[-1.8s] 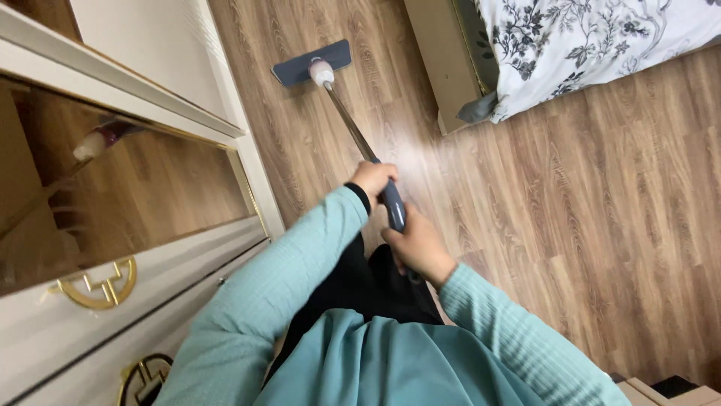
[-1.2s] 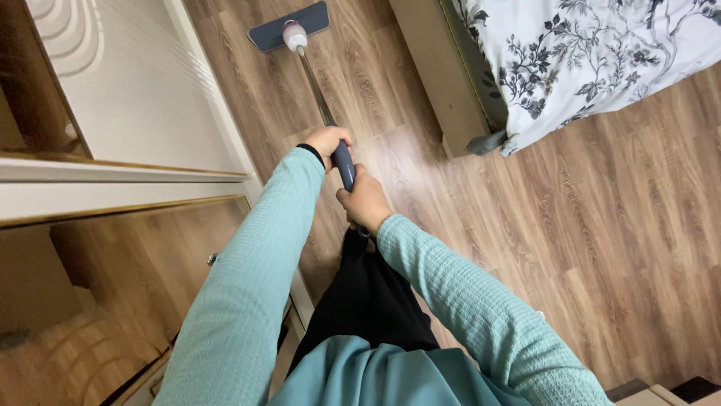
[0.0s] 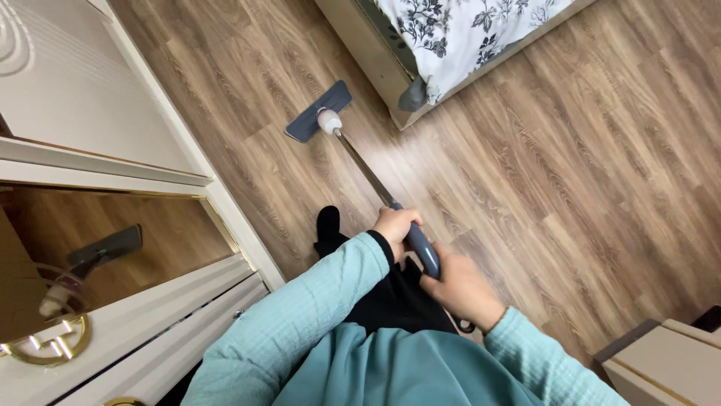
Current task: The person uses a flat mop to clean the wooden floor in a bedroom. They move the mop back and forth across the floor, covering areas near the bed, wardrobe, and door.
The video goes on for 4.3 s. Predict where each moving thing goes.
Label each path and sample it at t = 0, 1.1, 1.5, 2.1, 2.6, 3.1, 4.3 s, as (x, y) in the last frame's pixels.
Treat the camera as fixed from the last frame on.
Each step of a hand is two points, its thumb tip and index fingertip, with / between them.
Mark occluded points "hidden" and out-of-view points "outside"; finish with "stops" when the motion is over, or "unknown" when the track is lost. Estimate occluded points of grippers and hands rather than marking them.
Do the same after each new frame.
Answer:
flat spray mop with gray head and handle: (371, 177) (296, 33) (300, 39) (380, 138) (422, 191) (412, 209) (486, 259)
left hand: (424, 222)/(403, 213) (333, 94)/(330, 93) (336, 97)/(332, 94) (415, 185)/(396, 172) (449, 238)/(431, 220) (430, 252)/(424, 246) (501, 298)/(497, 291)
right hand: (416, 278)/(425, 259) (301, 78)/(321, 91) (318, 109)/(330, 110) (419, 239)/(431, 227) (453, 317)/(467, 296) (437, 329)/(443, 312) outside

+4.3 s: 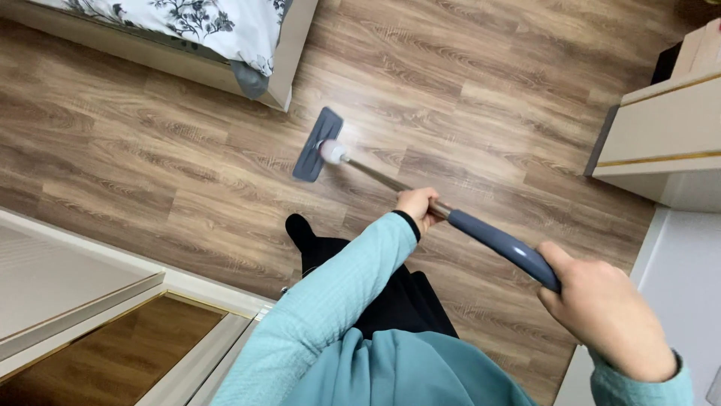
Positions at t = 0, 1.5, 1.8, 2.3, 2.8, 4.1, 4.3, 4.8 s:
flat spray mop with gray head and handle: (385, 180) (258, 158) (183, 141) (151, 144) (238, 172) (59, 101) (37, 81) outside
left hand: (437, 198)/(431, 194) (309, 171)/(308, 174) (244, 146)/(239, 151) (212, 150)/(213, 159) (306, 167)/(308, 172) (141, 109)/(144, 113) (123, 91)/(127, 95) (40, 39)/(41, 42)
right hand: (548, 294)/(545, 266) (369, 210)/(360, 190) (277, 181)/(274, 167) (221, 188)/(231, 172) (321, 215)/(341, 215) (118, 141)/(132, 126) (97, 114)/(109, 101) outside

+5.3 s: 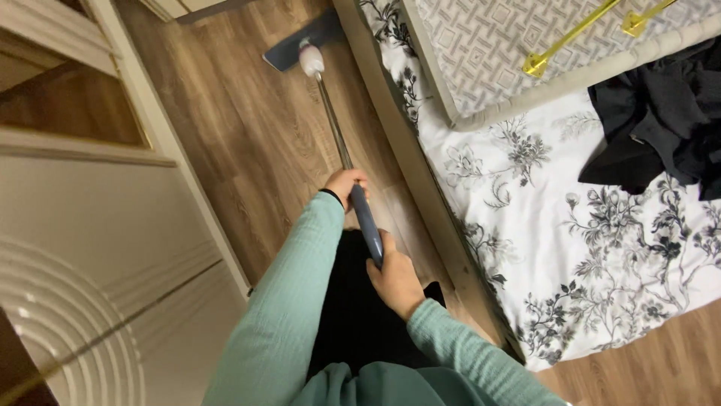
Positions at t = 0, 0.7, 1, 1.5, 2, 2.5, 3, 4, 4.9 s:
flat spray mop with gray head and handle: (337, 133) (302, 79) (322, 134) (353, 223) (281, 131) (222, 67) (257, 143) (256, 178) (205, 153)
left hand: (368, 179)/(365, 179) (335, 132)/(331, 132) (357, 171)/(359, 174) (389, 241)/(390, 237) (329, 160)/(330, 161) (277, 111)/(280, 114) (313, 175)/(317, 177) (322, 201)/(321, 200) (265, 185)/(236, 173)
right hand: (368, 262)/(376, 234) (319, 206)/(331, 183) (351, 280)/(367, 255) (431, 395)/(442, 380) (321, 255)/(328, 224) (245, 181)/(257, 161) (309, 278)/(312, 255) (316, 302)/(318, 291) (259, 273)/(261, 260)

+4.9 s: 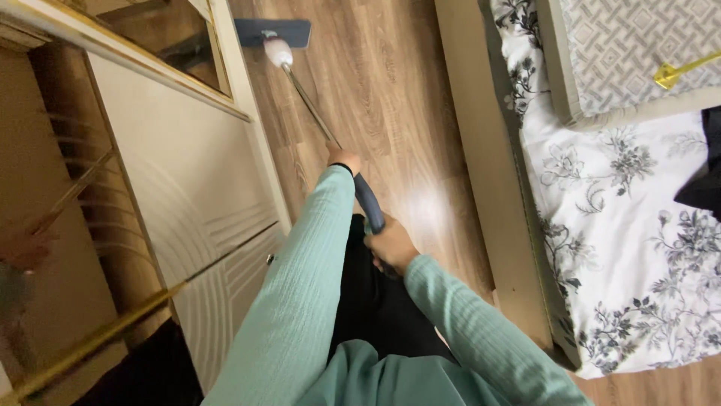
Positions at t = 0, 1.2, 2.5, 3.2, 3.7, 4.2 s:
flat spray mop with gray head and handle: (315, 116) (417, 337) outside outside outside outside
left hand: (351, 158)/(324, 141) (457, 348)/(427, 328) outside outside outside (405, 398)/(403, 397)
right hand: (368, 243)/(366, 231) outside outside outside outside outside

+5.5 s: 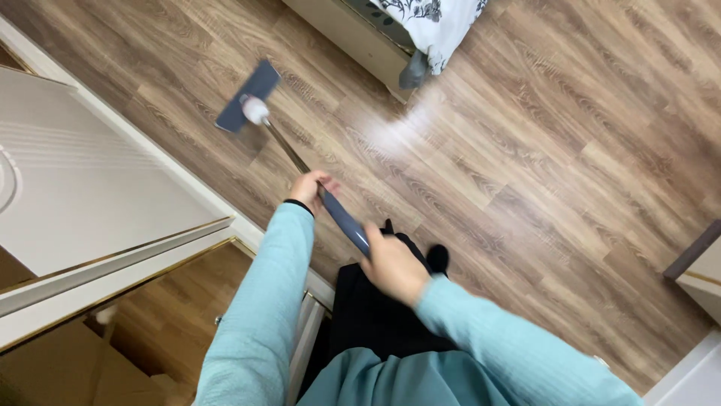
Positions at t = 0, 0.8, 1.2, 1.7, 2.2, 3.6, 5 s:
flat spray mop with gray head and handle: (291, 152) (426, 215) (589, 311) (569, 274) (553, 212) outside (673, 127)
left hand: (328, 175)/(330, 176) (450, 222)/(445, 222) (600, 325)/(599, 325) (560, 288)/(561, 287) (525, 221)/(526, 227) outside (639, 158)/(631, 157)
right hand: (362, 259)/(364, 231) (571, 355)/(561, 318) outside outside (668, 355)/(656, 332) outside outside

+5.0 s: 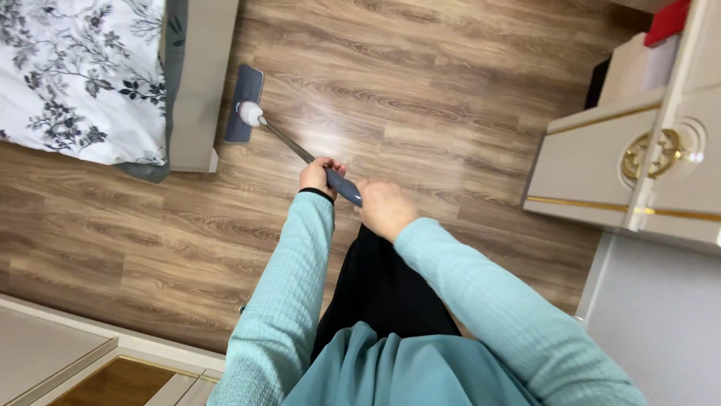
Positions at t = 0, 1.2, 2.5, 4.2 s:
flat spray mop with gray head and handle: (292, 144) (441, 201) (288, 70) (414, 93)
left hand: (333, 160)/(331, 161) (491, 216)/(482, 216) (318, 110)/(319, 113) (436, 128)/(431, 129)
right hand: (357, 211)/(363, 195) (567, 310)/(563, 281) (371, 124)/(361, 116) (538, 172)/(525, 149)

